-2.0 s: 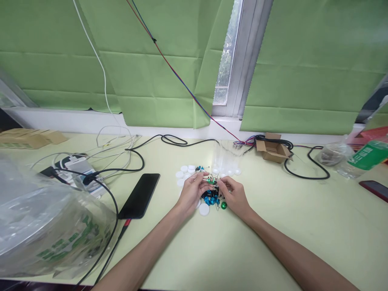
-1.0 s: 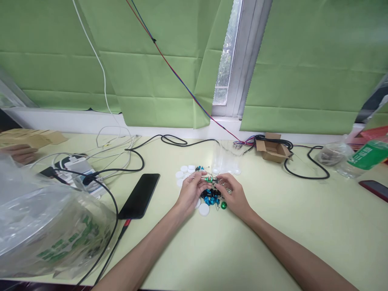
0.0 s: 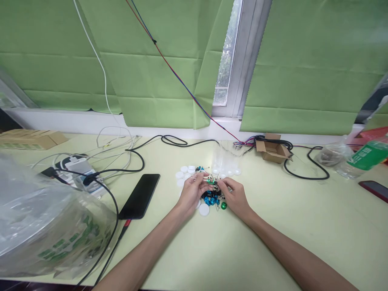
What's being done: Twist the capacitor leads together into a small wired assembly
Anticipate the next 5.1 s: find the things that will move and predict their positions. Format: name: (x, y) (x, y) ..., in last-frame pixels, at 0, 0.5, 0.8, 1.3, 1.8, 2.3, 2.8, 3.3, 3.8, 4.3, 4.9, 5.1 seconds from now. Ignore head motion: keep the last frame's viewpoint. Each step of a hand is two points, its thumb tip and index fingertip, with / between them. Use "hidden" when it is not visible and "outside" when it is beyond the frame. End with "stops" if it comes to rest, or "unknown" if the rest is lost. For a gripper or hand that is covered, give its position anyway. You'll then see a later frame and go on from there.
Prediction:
right hand: (220, 181)/(218, 189) (218, 184)/(216, 181) (218, 184)/(216, 183) (219, 182)/(217, 189) (219, 182)/(217, 182) (218, 185)/(216, 181) (218, 183)/(217, 186) (218, 181)/(217, 189) (218, 184)/(216, 180) (218, 183)/(217, 185) (219, 182)/(216, 184) (218, 184)/(215, 179)

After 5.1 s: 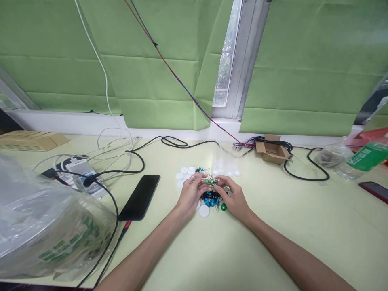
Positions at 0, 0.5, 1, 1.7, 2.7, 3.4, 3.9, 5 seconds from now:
right hand: (218, 186)/(215, 180) (218, 184)/(215, 185) (219, 183)/(218, 191) (218, 186)/(216, 181) (218, 183)/(216, 185) (217, 186)/(215, 183) (217, 184)/(216, 189) (217, 185)/(216, 184)

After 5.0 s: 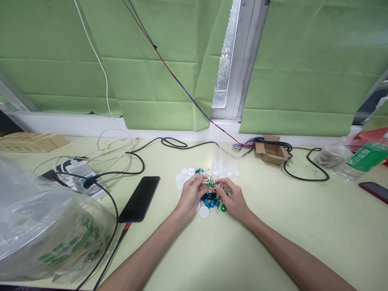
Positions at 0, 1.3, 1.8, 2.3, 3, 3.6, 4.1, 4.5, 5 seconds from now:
right hand: (217, 186)/(216, 185) (217, 188)/(215, 184) (216, 185)/(216, 192) (218, 184)/(219, 196) (217, 187)/(217, 185) (217, 185)/(216, 191) (218, 184)/(217, 190) (217, 188)/(217, 184) (217, 186)/(216, 189)

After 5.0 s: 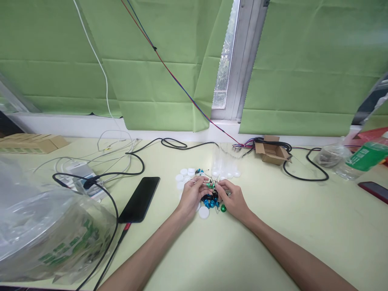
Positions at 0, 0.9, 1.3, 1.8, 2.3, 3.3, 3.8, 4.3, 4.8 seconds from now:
right hand: (217, 186)/(216, 190) (218, 184)/(220, 196) (216, 188)/(216, 184) (217, 187)/(216, 187) (217, 185)/(217, 193) (218, 184)/(218, 193) (218, 184)/(217, 188) (216, 187)/(215, 186) (216, 186)/(215, 189)

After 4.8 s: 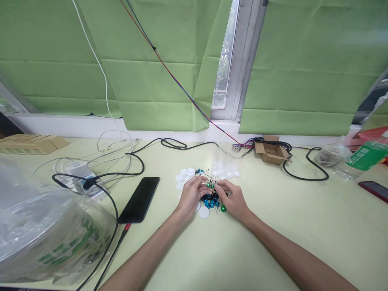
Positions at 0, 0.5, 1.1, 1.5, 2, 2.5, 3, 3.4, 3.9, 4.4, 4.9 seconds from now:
right hand: (216, 186)/(215, 189) (217, 184)/(217, 194) (216, 188)/(217, 186) (217, 187)/(217, 190) (218, 184)/(223, 199) (217, 188)/(217, 186) (217, 187)/(217, 188) (218, 186)/(216, 192) (218, 184)/(219, 195) (217, 185)/(218, 194) (217, 188)/(217, 187)

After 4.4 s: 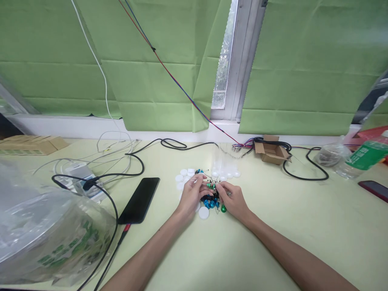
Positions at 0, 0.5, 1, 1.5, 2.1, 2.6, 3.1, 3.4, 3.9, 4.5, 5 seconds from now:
right hand: (217, 185)/(218, 195) (216, 189)/(217, 187) (217, 186)/(217, 193) (218, 184)/(222, 199) (219, 183)/(222, 200) (216, 188)/(216, 187) (216, 187)/(216, 191) (217, 186)/(219, 196) (218, 184)/(222, 200) (218, 185)/(217, 191) (217, 187)/(217, 190)

